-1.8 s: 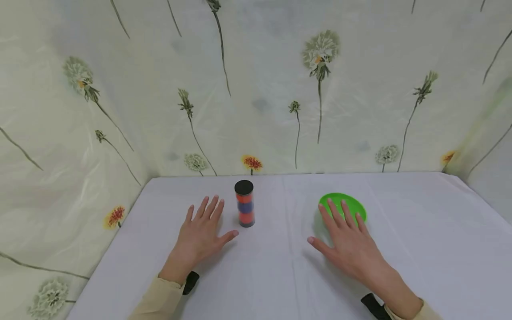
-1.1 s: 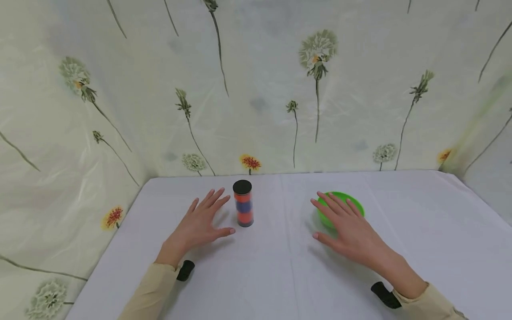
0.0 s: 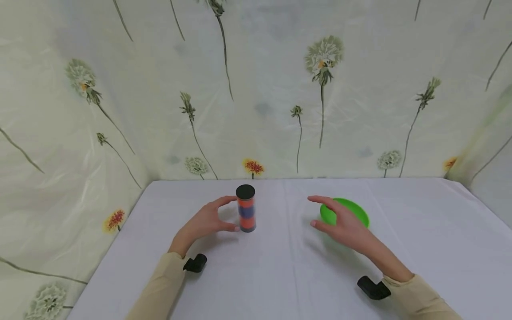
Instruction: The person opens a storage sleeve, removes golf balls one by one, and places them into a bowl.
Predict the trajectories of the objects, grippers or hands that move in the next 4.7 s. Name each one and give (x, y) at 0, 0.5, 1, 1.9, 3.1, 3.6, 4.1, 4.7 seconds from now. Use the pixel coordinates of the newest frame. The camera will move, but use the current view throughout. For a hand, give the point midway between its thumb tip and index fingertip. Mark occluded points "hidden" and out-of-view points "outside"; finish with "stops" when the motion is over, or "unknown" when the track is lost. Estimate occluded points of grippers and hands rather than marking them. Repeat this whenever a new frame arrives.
clear plastic tube: (247, 212) (247, 212) (247, 212) (247, 212) (254, 214) (257, 215) stops
black tube cap: (246, 191) (246, 191) (246, 191) (246, 192) (264, 197) (274, 202) (281, 205) (283, 210)
orange golf ball: (246, 202) (246, 202) (246, 202) (246, 203) (259, 206) (266, 208) (272, 209) (274, 213)
blue golf ball: (247, 212) (247, 212) (247, 212) (247, 213) (253, 214) (257, 214) (261, 215) (260, 218)
left hand: (249, 211) (255, 209) (258, 209) (258, 210) (267, 211) (271, 212) stops
right hand: (318, 209) (315, 203) (313, 201) (311, 201) (306, 202) (302, 202) (298, 205) (290, 207)

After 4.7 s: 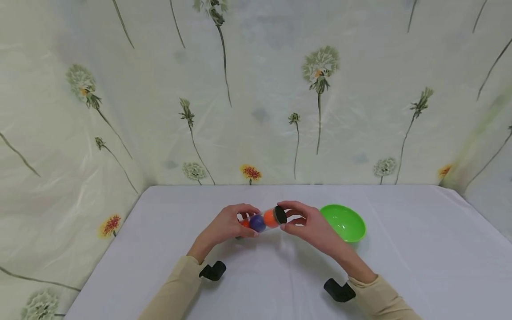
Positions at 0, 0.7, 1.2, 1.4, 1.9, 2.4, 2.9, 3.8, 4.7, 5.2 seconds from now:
clear plastic tube: (258, 222) (255, 221) (254, 222) (254, 222) (255, 222) (254, 221) (256, 223) (251, 220) stops
orange golf ball: (271, 219) (269, 220) (268, 222) (269, 222) (270, 222) (270, 221) (270, 224) (263, 218) (257, 211) (255, 212)
blue golf ball: (258, 223) (254, 222) (252, 222) (252, 222) (254, 223) (253, 222) (254, 224) (248, 221) stops
orange golf ball: (245, 224) (241, 221) (240, 219) (240, 219) (241, 221) (240, 220) (242, 222) (236, 221) stops
left hand: (269, 221) (266, 222) (265, 222) (266, 222) (266, 223) (266, 222) (267, 223) (261, 221) stops

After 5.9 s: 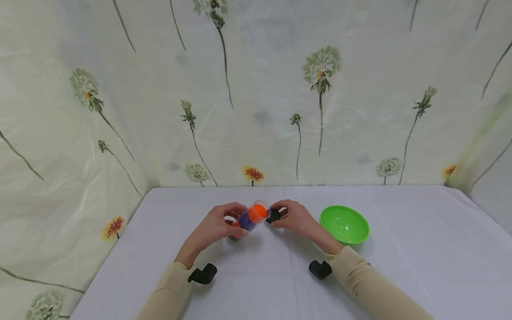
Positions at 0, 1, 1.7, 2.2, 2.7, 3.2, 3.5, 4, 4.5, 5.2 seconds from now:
orange golf ball: (257, 213) (255, 214) (254, 214) (255, 216) (259, 220) (260, 224) (260, 224) (259, 226) (270, 224) (277, 223)
orange golf ball: (237, 226) (235, 226) (232, 225) (232, 224) (232, 222) hidden hidden hidden (240, 213) hidden

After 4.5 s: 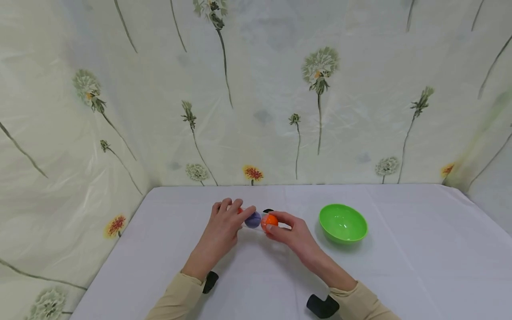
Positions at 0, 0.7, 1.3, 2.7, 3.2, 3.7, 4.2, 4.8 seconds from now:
orange golf ball: (270, 222) (276, 221) (289, 217) (324, 205) (338, 207) (341, 213) (336, 221) (334, 222)
blue golf ball: (253, 220) (242, 215) (242, 215) (240, 216) (240, 217) (240, 217) (243, 218) (244, 219)
right hand: (276, 218) (283, 215) (294, 215) (327, 202) (341, 204) (346, 210) (341, 218) (340, 220)

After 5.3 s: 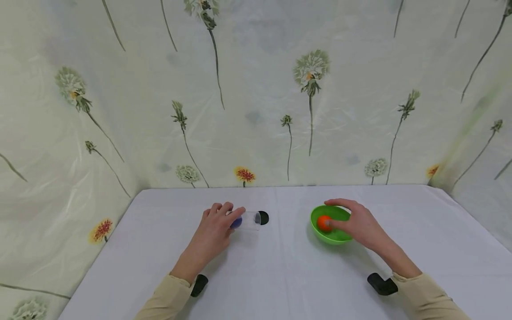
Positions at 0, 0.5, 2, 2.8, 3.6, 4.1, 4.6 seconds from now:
blue golf ball: (236, 220) (232, 220) (234, 219) (236, 218) (242, 220) (259, 223) (261, 222)
orange golf ball: hidden hidden hidden hidden (229, 213) (243, 220) (241, 221)
right hand: (332, 211) (317, 203) (274, 213) (267, 217) stops

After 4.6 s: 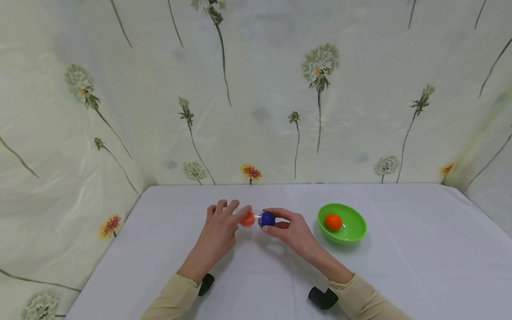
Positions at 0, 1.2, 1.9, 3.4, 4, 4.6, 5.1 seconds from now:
blue golf ball: (267, 220) (288, 214) (303, 209) (347, 212) (352, 219) (351, 220) (342, 223)
right hand: (273, 217) (294, 211) (308, 207) (351, 207) (355, 216) stops

